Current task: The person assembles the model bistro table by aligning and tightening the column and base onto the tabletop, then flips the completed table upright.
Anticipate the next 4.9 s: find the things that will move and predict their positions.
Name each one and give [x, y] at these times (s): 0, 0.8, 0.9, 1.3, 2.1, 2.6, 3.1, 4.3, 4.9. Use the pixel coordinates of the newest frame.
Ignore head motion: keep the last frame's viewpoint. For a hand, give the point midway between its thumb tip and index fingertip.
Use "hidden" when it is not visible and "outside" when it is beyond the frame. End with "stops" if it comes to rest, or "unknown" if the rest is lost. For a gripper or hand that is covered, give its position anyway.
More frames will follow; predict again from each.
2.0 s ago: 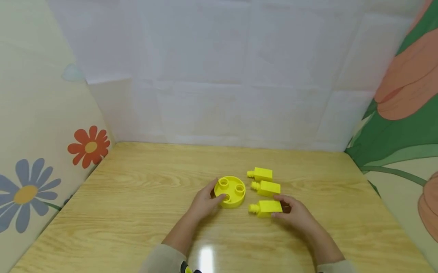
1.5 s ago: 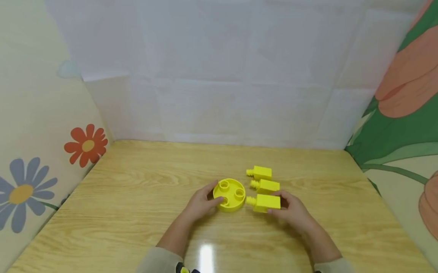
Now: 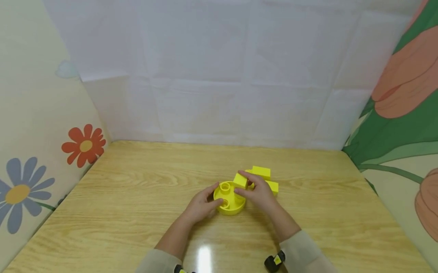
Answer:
right hand: [223, 179] [224, 177] [224, 177] [230, 176] [235, 178] [235, 180] [238, 183] [232, 187] [223, 185]

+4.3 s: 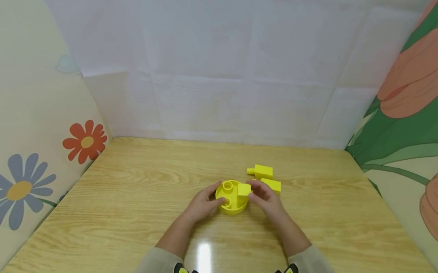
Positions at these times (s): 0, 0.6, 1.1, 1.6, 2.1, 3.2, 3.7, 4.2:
right hand: [234, 186] [225, 184] [224, 182] [225, 180] [224, 178] [233, 180] [235, 181] [238, 185]

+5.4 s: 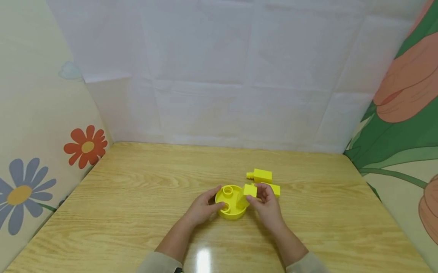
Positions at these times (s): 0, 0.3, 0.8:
left hand: [209, 192] [208, 189] [206, 181]

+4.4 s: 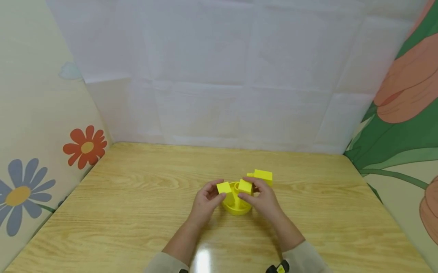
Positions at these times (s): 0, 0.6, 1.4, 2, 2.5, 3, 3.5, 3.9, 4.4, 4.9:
yellow square leg with threaded tip: [245, 192] [246, 192] [248, 191] [251, 193] [250, 193] [252, 193] [252, 196] [252, 198] [250, 200] [245, 198]
right hand: [227, 184] [230, 181] [235, 180] [240, 183] [239, 184] [239, 186] [242, 188] [237, 192] [240, 191] [232, 192]

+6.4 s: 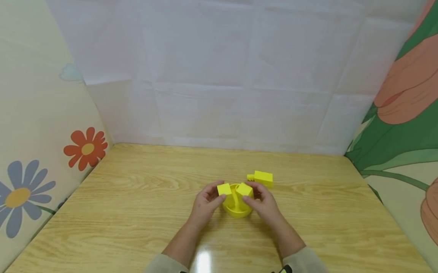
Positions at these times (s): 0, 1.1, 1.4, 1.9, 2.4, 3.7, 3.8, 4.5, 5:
yellow square leg with threaded tip: [227, 194] [226, 194] [226, 194] [226, 194] [226, 194] [226, 194] [226, 193] [223, 182] [223, 182]
left hand: [211, 187] [210, 188] [211, 187] [211, 187] [211, 188] [210, 187] [209, 185] [203, 174] [212, 188]
right hand: [230, 188] [238, 187] [238, 188] [241, 190] [241, 194] [236, 192] [236, 192] [229, 193] [255, 178]

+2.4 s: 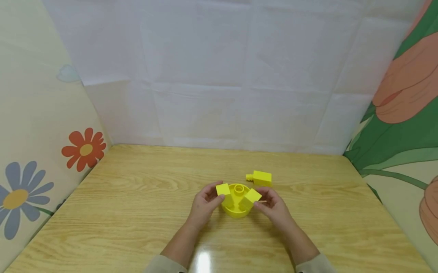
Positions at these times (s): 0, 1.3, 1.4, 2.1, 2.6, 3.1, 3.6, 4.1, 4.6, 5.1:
yellow square leg with threaded tip: [225, 194] [224, 194] [224, 193] [222, 182] [222, 182] [221, 181] [223, 177] [223, 175] [227, 176] [234, 176]
yellow square leg with threaded tip: [250, 199] [250, 199] [250, 199] [239, 198] [239, 198] [239, 196] [230, 197] [222, 195] [224, 195] [226, 195]
left hand: [210, 188] [209, 187] [208, 185] [202, 174] [211, 188] [228, 191] [219, 192] [210, 190] stops
right hand: [239, 194] [235, 192] [234, 192] [228, 193] [254, 178] [255, 175] [253, 175] [251, 179] [253, 177] [249, 177]

